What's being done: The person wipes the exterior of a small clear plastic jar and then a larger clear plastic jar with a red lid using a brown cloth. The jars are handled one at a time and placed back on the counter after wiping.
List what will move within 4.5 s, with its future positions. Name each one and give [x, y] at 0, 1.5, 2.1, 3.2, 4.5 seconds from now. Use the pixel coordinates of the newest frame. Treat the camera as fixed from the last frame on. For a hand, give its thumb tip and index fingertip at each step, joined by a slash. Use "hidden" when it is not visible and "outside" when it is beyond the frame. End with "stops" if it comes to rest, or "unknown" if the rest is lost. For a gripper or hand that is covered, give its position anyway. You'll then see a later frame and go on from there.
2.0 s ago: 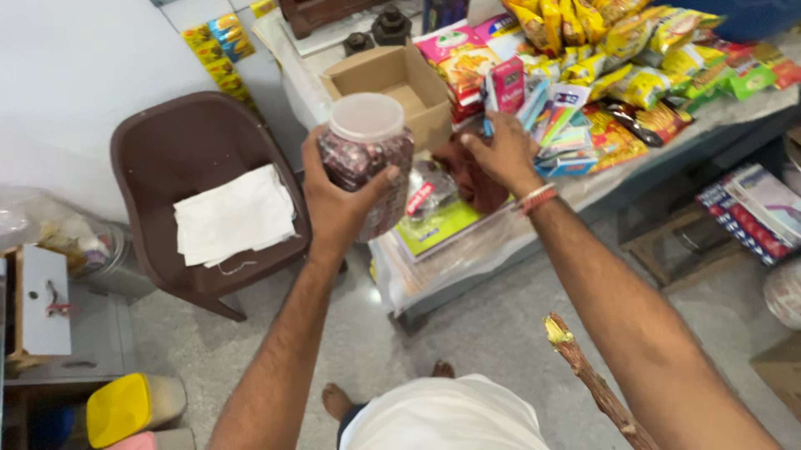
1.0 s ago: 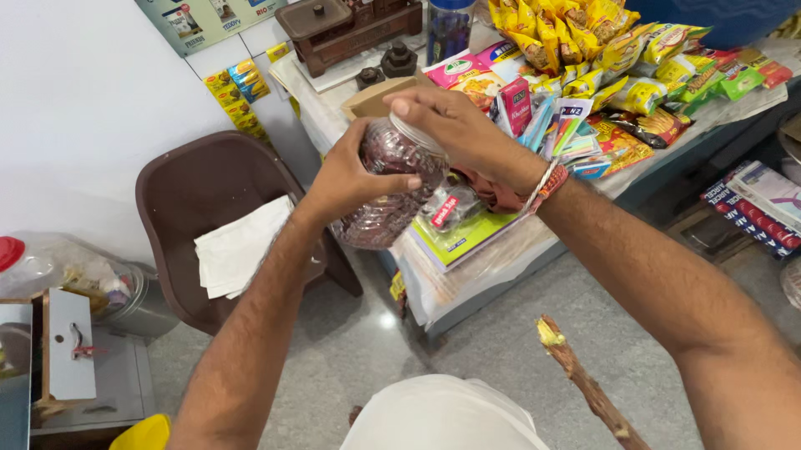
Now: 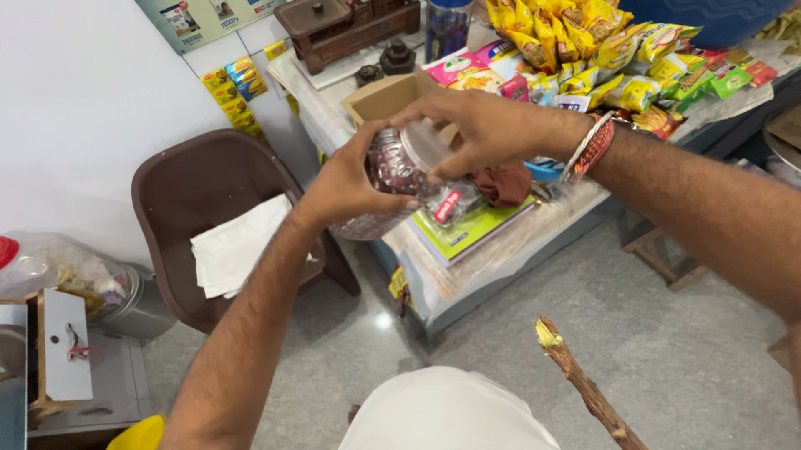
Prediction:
small clear jar of candies with white lid: [393, 175] [403, 163] [406, 173] [416, 204] [392, 166]
brown cloth: [503, 183] [503, 183] [503, 183] [503, 183] [487, 184]
left hand: [409, 208]/[385, 125] [424, 197]/[393, 118] [432, 184]/[391, 119] [437, 202]/[402, 131] [405, 162]/[360, 125]
right hand: [438, 182]/[398, 123] [424, 166]/[427, 105] [402, 127]/[400, 105] [399, 162]/[390, 136] [508, 167]/[507, 160]

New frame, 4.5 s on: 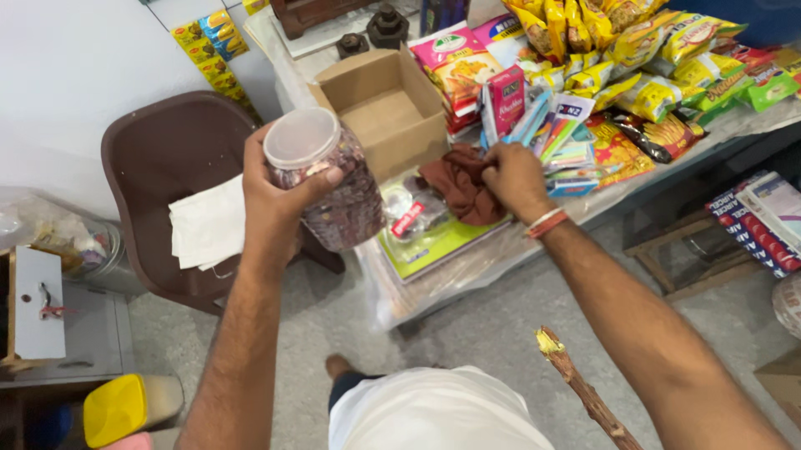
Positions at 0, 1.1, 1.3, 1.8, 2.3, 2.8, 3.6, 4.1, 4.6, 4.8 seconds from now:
small clear jar of candies with white lid: [325, 179] outside outside [286, 19] [312, 59] [316, 58] [312, 52] [306, 42] stops
brown cloth: [463, 185] [364, 97] [348, 129] [341, 163] [352, 180] [350, 176] [332, 143] [312, 118] [207, 80] [161, 89]
small open cardboard box: [382, 110] [382, 110] [382, 110] [362, 87] [381, 105] [389, 107] [387, 97] stops
left hand: [336, 178]/[291, 125] outside outside [269, 30]/outside [282, 45]/[312, 8] [307, 47]/[309, 4] [315, 42]/outside [316, 23]/outside [215, 47]/[225, 21] [130, 74]/[152, 49]
right hand: [488, 169]/[488, 161] [379, 29]/[360, 25] [371, 43]/[354, 44] [342, 123]/[360, 117] [351, 148]/[374, 147] [348, 145]/[370, 149] [340, 97]/[360, 101] [327, 75]/[345, 77] [245, 62]/[267, 26] [237, 146]/[258, 81]

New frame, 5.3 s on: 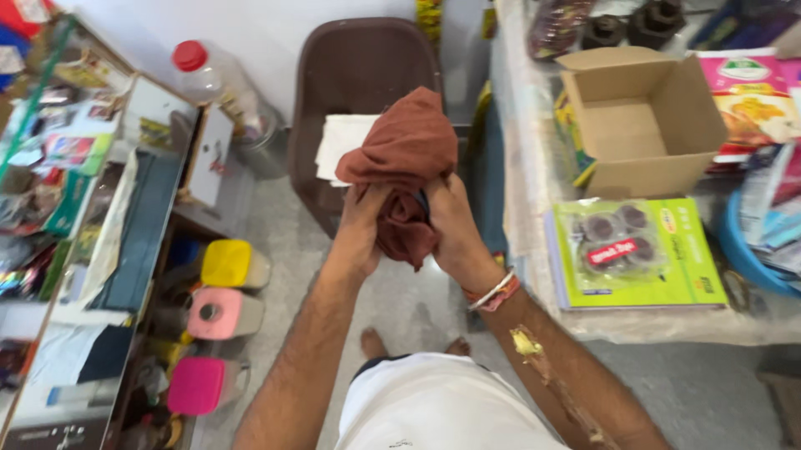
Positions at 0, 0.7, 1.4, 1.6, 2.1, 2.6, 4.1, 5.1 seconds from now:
brown cloth: [400, 169] [194, 275] [198, 149] [202, 102] [200, 60] [229, 92] [282, 134] [352, 340]
large clear jar with red lid: [213, 82] [213, 82] [213, 82] [213, 82] [213, 82] [209, 104] [244, 145] [341, 329]
left hand: [386, 177]/[395, 160] [196, 272]/[184, 256] [178, 149]/[195, 142] [183, 102]/[194, 98] [192, 61]/[179, 54] [208, 96]/[180, 64] [210, 136]/[191, 71] [346, 352]/[338, 314]
right hand: [425, 163]/[403, 156] [186, 316]/[179, 246] [192, 164]/[207, 124] [191, 112]/[210, 84] [190, 67]/[208, 52] [232, 97]/[235, 82] [267, 129]/[287, 119] [347, 346]/[357, 324]

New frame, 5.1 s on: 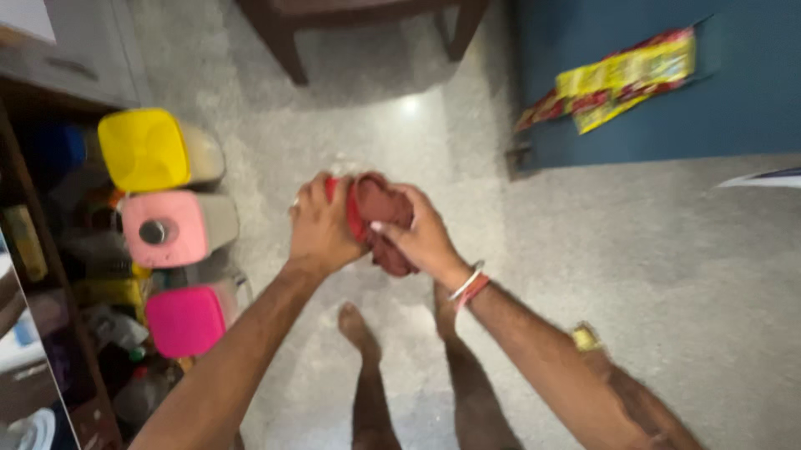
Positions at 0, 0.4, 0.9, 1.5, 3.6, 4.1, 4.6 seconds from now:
brown cloth: [383, 219] [401, 221] [394, 197] [369, 191] [377, 196] [386, 199] [386, 191]
large clear jar with red lid: [344, 206] [364, 199] [370, 188] [374, 194] [384, 192] [364, 197] [370, 185]
left hand: [372, 240]/[348, 178] [390, 229]/[380, 184] [391, 218]/[353, 179] [392, 223]/[351, 190] [389, 220]/[349, 188] [385, 216]/[354, 193] [389, 216]/[349, 188]
right hand: [376, 230]/[388, 192] [402, 226]/[409, 199] [397, 202]/[403, 175] [368, 195]/[367, 185] [364, 201]/[365, 195] [357, 224]/[355, 216] [385, 207]/[389, 197]

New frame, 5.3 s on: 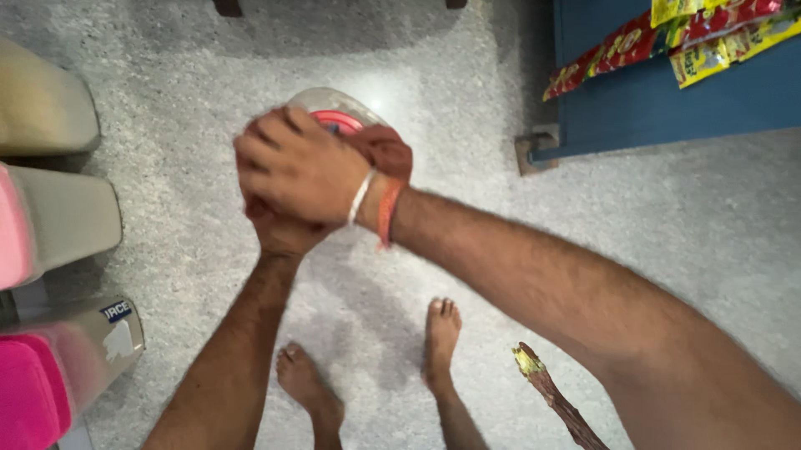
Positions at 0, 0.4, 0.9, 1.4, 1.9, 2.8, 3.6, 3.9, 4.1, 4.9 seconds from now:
brown cloth: [363, 153] [344, 139] [367, 195] [384, 187] [393, 230] hidden hidden hidden hidden hidden
large clear jar with red lid: [328, 144] [327, 167] [325, 159] [331, 164] [344, 165] hidden hidden hidden hidden hidden
left hand: [346, 197]/[303, 141] [365, 212]/[287, 140] [356, 197]/[279, 141] [369, 207]/[285, 140] [384, 209]/[340, 109] unknown
right hand: [267, 194]/[256, 167] [339, 115]/[341, 92] [372, 192]/[390, 148] [389, 179]/[400, 148] [394, 210]/[399, 177] unknown

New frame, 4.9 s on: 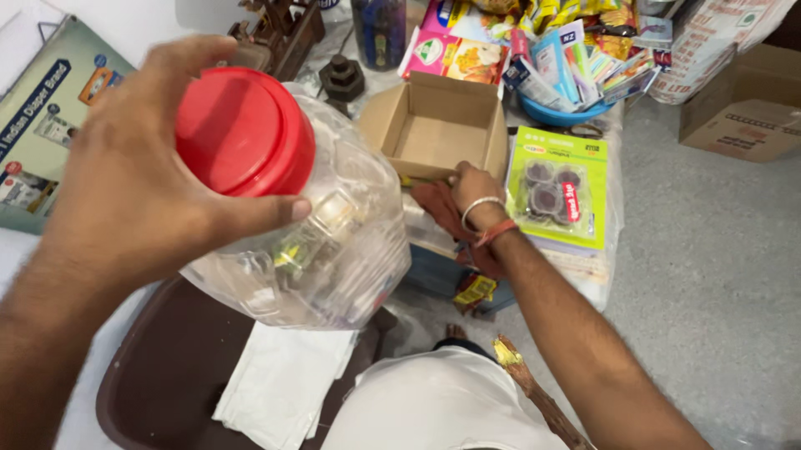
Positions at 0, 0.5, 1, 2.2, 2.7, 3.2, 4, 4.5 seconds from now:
brown cloth: [448, 215] [534, 102] [519, 75] [485, 13] [465, 51] [486, 24] outside [487, 21]
large clear jar with red lid: [294, 200] [358, 129] [427, 54] [436, 85] [431, 94] [427, 103] [454, 78] [452, 82]
small open cardboard box: [438, 129] [524, 0] outside outside stops
left hand: [292, 219]/[215, 54] [362, 110]/outside [437, 2]/outside outside unknown
right hand: [452, 178]/[460, 176] [544, 46]/[557, 42] [522, 19]/[528, 12] [500, 2]/outside [446, 44]/outside outside outside [487, 1]/outside

